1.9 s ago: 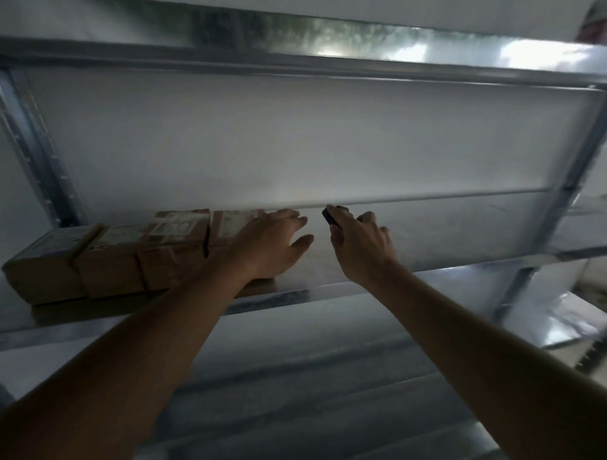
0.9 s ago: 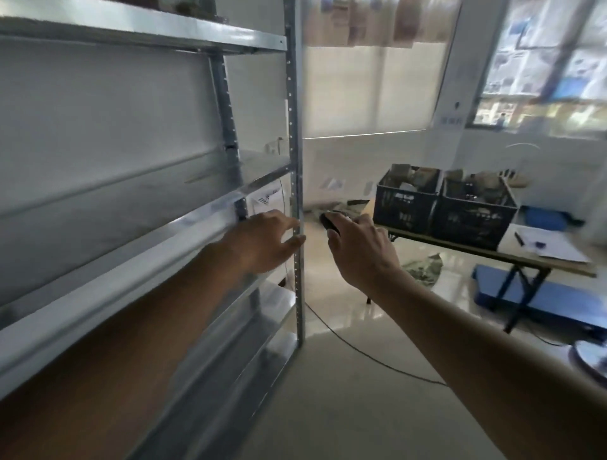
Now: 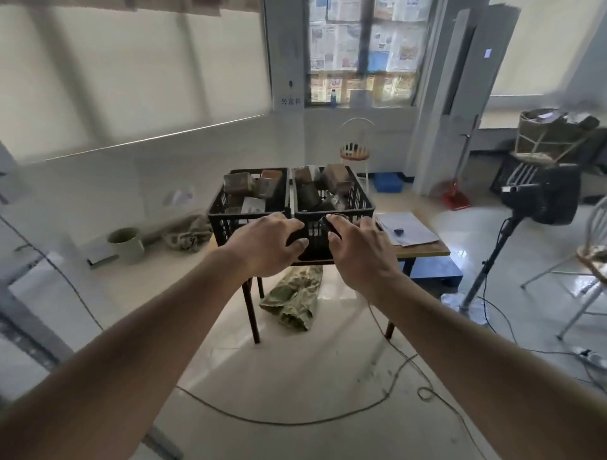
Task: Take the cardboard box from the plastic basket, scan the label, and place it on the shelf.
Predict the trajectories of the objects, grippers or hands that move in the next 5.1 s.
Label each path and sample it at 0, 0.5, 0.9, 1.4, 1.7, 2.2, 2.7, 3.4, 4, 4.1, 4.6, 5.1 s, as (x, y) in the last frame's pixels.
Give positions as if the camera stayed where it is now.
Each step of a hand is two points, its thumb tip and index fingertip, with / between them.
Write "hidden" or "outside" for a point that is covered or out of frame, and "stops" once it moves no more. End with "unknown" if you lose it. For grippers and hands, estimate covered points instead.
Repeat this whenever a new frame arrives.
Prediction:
black handheld scanner: (330, 225) (345, 175) (333, 167) (326, 166) (328, 167) (327, 164) (323, 155) (312, 149) (305, 136) (301, 130) hidden hidden
small cardboard box with barcode label: (304, 175) (304, 175) (304, 175) (304, 175) (311, 173) (311, 173) (303, 154) (289, 149) (288, 132) (285, 127) (265, 115) (196, 124)
left hand: (308, 239)/(302, 218) (331, 179)/(326, 171) (317, 167)/(313, 163) (315, 172)/(308, 164) (313, 168)/(303, 160) (310, 166)/(308, 159) (301, 155)/(304, 141) (286, 150)/(290, 136) (283, 137)/(282, 121) (283, 132)/(279, 117) (279, 125)/(256, 106) (224, 125)/(189, 114)
right hand: (330, 231)/(331, 211) (348, 178)/(346, 169) (333, 167)/(332, 163) (327, 166)/(325, 163) (328, 166)/(326, 163) (327, 162)/(324, 161) (324, 153)/(318, 153) (315, 146)/(310, 148) (306, 135)/(302, 131) (304, 129)/(300, 124) (286, 114)/(279, 100) (230, 119)/(216, 99)

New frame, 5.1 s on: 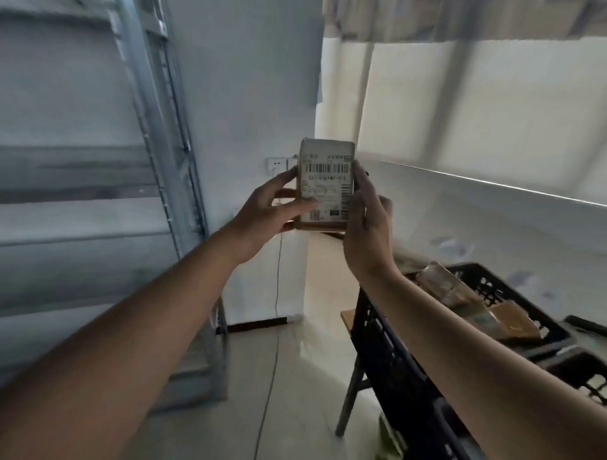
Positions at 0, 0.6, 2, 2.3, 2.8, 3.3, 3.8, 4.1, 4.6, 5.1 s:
small cardboard box with barcode label: (325, 184) outside outside outside outside outside outside outside outside outside
left hand: (319, 202)/(306, 169) outside outside outside outside outside outside outside outside outside
right hand: (362, 199)/(361, 165) outside outside outside outside outside outside outside outside outside

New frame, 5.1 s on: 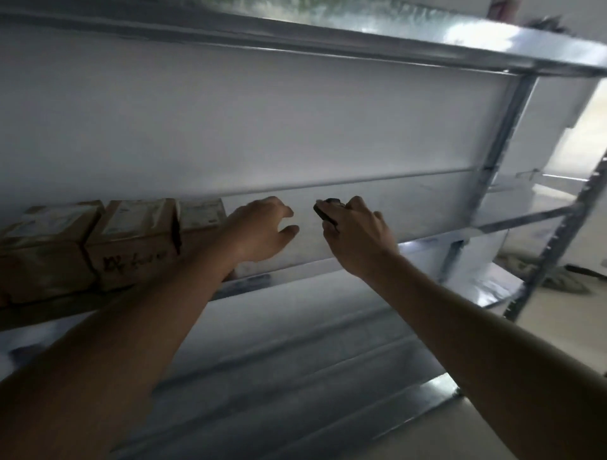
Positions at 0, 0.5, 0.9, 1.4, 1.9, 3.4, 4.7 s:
black handheld scanner: (325, 211) (535, 253) outside outside outside outside outside
left hand: (297, 226)/(290, 210) (491, 266)/(476, 249) outside outside outside outside unknown
right hand: (326, 221)/(319, 199) (536, 264)/(522, 239) outside outside outside outside outside

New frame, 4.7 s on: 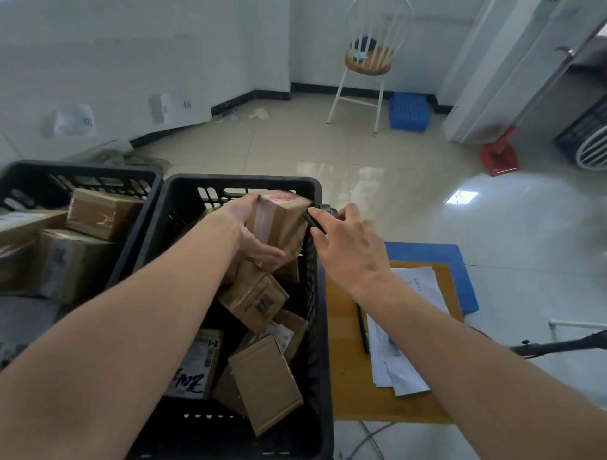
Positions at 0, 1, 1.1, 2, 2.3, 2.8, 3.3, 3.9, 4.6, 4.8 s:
black handheld scanner: (317, 218) (314, 210) (308, 214) (225, 239) (208, 250) (192, 178) (72, 123) hidden hidden hidden
cardboard box with handwritten label and red-printed tape: hidden (270, 229) (257, 224) (166, 188) (154, 182) (112, 160) outside hidden hidden hidden
right hand: (316, 224)/(315, 201) (315, 217)/(314, 191) (309, 219)/(308, 193) (223, 244)/(215, 220) (203, 252)/(197, 229) (187, 182)/(188, 149) (58, 127)/(12, 58) unknown

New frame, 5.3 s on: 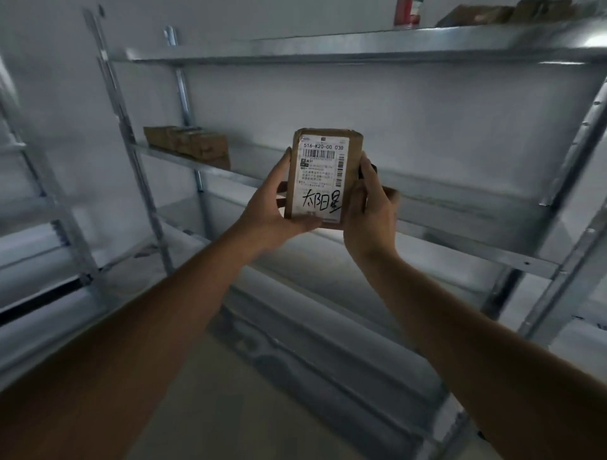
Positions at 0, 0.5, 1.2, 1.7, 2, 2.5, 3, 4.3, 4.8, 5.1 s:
black handheld scanner: (372, 171) (255, 145) (226, 132) (242, 160) (243, 164) (249, 167) (244, 146) (290, 209) (490, 430) outside
cardboard box with handwritten label and red-printed tape: (323, 178) (223, 151) (206, 131) (221, 136) (223, 142) (226, 148) (216, 143) hidden hidden hidden
left hand: (320, 222)/(294, 152) (223, 185)/(204, 133) (202, 154)/(199, 127) (208, 145)/(216, 129) (207, 147)/(218, 133) (208, 144)/(221, 138) (211, 139)/(225, 133) (279, 204)/(310, 199) (453, 360)/(509, 372) outside
right hand: (365, 183)/(369, 152) (253, 152)/(253, 132) (225, 130)/(227, 119) (236, 130)/(237, 129) (237, 135)/(241, 139) (243, 142)/(249, 144) (240, 135)/(248, 136) (277, 216)/(302, 207) (455, 402)/(518, 418) outside

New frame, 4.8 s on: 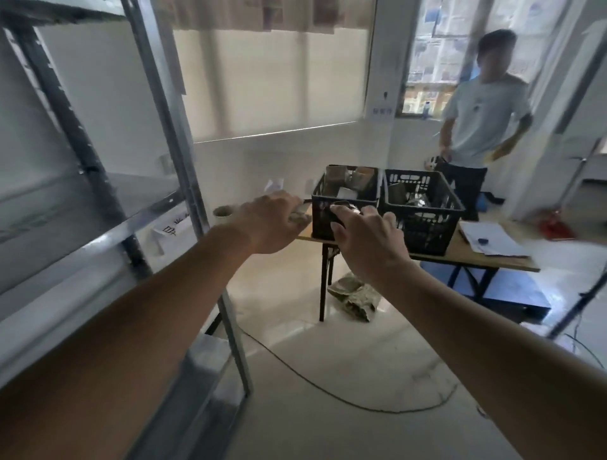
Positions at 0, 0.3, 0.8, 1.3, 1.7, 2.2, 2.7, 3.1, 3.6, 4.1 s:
black handheld scanner: (343, 212) (382, 194) (443, 191) (437, 184) (427, 180) (421, 182) (418, 185) (420, 184) (424, 173) (426, 173)
tape-wrapped cardboard box with white label: (397, 193) (397, 193) (397, 193) (397, 193) (397, 193) (397, 193) (397, 192) (398, 193) (407, 184) (408, 174)
left hand: (316, 215)/(304, 207) (363, 197)/(356, 187) (430, 190)/(424, 182) (427, 184)/(423, 180) (417, 182)/(412, 179) (410, 186)/(403, 177) (405, 186)/(393, 184) (407, 184)/(395, 180) (409, 174)/(404, 171) (403, 172)/(406, 162)
right hand: (334, 222)/(334, 204) (379, 200)/(383, 188) (442, 195)/(442, 187) (436, 186)/(437, 183) (428, 181)/(429, 179) (423, 182)/(421, 181) (419, 185)/(418, 185) (421, 183)/(420, 183) (425, 171)/(423, 172) (425, 170)/(421, 172)

